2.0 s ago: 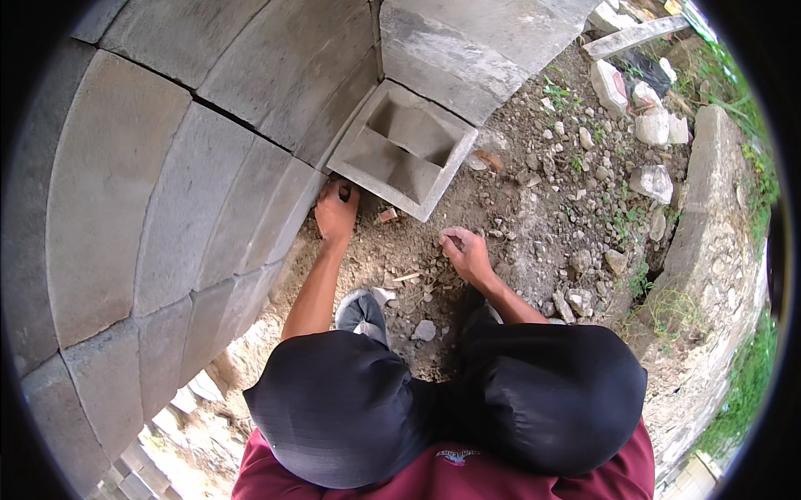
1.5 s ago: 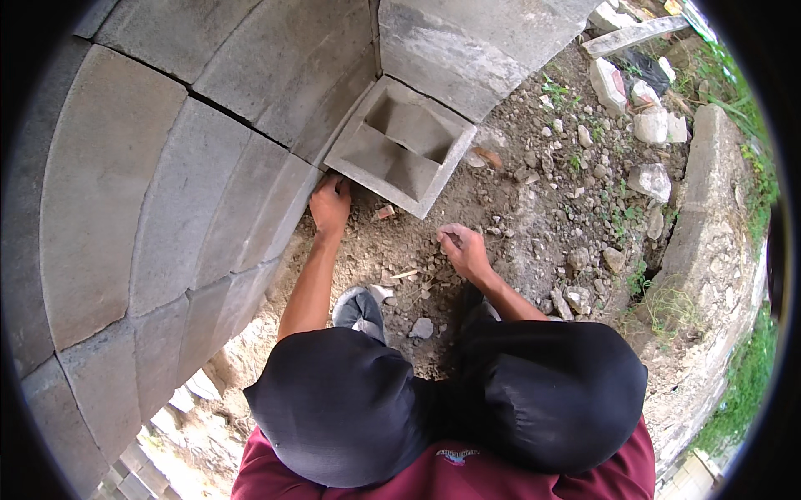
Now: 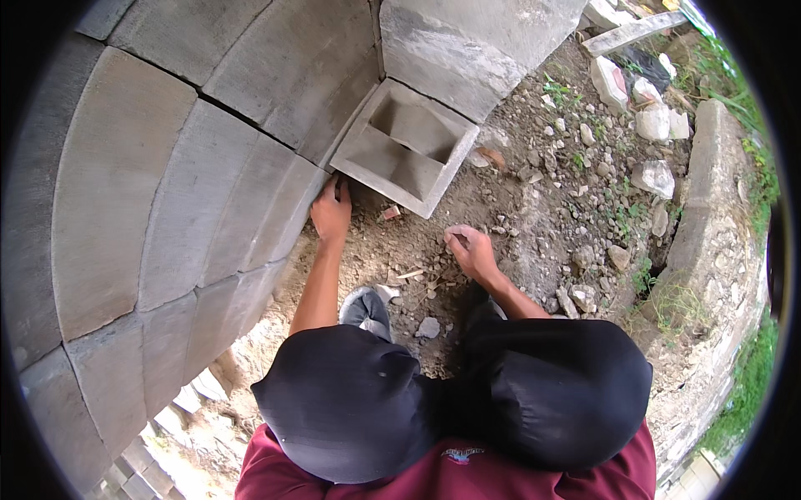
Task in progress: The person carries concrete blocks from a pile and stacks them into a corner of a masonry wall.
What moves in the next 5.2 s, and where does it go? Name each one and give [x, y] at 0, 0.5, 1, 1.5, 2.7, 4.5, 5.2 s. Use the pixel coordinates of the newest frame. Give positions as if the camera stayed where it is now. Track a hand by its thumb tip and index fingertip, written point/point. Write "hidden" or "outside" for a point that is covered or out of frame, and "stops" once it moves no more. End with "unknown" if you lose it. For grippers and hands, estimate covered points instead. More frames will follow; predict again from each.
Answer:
small whitish stone: [587, 134] [587, 134] [587, 134] [587, 134] [587, 134] [519, 155] [448, 184]
left hand: [345, 183]/[339, 176] [353, 197]/[343, 174] [392, 202]/[383, 171] [418, 193]/[415, 157] [416, 206]/[443, 165] [426, 210]/[451, 161] [428, 207]/[438, 169]
right hand: [450, 237]/[448, 233] [448, 231]/[446, 228] [458, 215]/[460, 203] [514, 190]/[517, 176] [440, 201]/[442, 200] [515, 162]/[517, 156] [449, 196]/[450, 186]

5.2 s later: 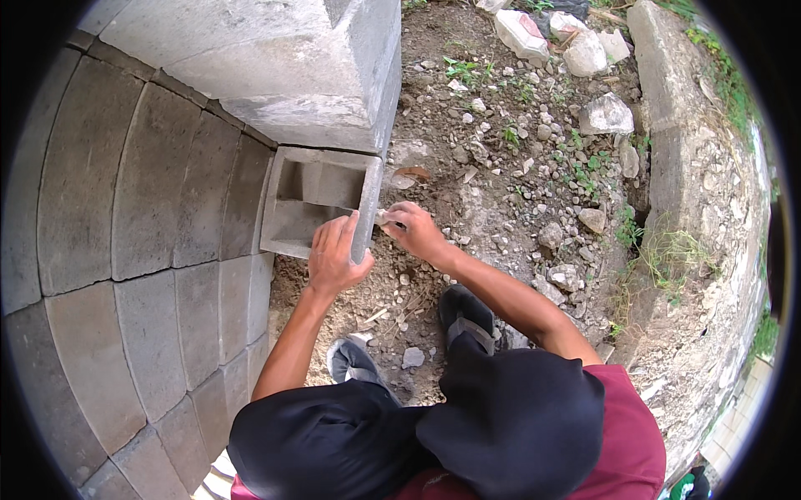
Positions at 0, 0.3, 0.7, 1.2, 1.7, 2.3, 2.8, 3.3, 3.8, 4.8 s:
small whitish stone: [382, 217] [386, 218] [434, 185] stops
small grey stone: hidden hidden hidden hidden [588, 253] [583, 244] [528, 197] [395, 215] [385, 221] [382, 220]
left hand: [364, 252]/[357, 214] [368, 250]/[366, 213] [387, 227]/[394, 194] [414, 233]/[421, 215] [475, 227]/[485, 209] [433, 231]/[440, 216] [421, 215]/[426, 205] [354, 210]/[358, 202] [358, 224]/[363, 216] [367, 242]/[373, 222]
right hand: [389, 227]/[386, 217] [394, 222]/[391, 212] [475, 206]/[479, 196] [489, 244]/[489, 226] [586, 256]/[594, 249] [578, 247]/[586, 243] [540, 201]/[531, 190] [391, 215]/[396, 216] [381, 227]/[381, 216] [379, 228]/[381, 217]

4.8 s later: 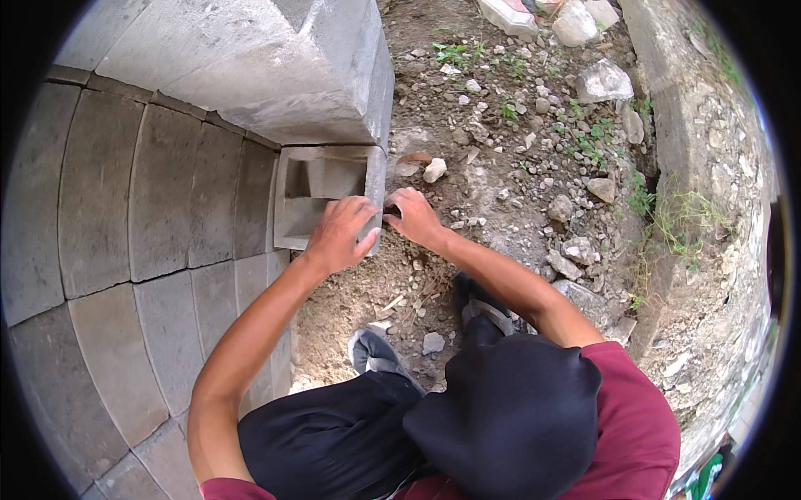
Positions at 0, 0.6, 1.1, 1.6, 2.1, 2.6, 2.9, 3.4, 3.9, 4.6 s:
left hand: [374, 231]/[377, 211] [372, 238]/[379, 216] [375, 230]/[378, 213] [374, 231]/[378, 213] [375, 230]/[378, 213] [375, 231]/[378, 211] [374, 231]/[377, 212] [375, 232]/[377, 212] [376, 232]/[379, 207] [343, 193]/[329, 158]
right hand: [388, 217]/[389, 207] [414, 269]/[408, 257] [398, 194]/[397, 186] [393, 194]/[391, 184] [392, 192]/[396, 184] [395, 188]/[395, 179] [394, 195]/[391, 185] [389, 192]/[391, 184] [397, 191]/[399, 177] [409, 146]/[397, 145]

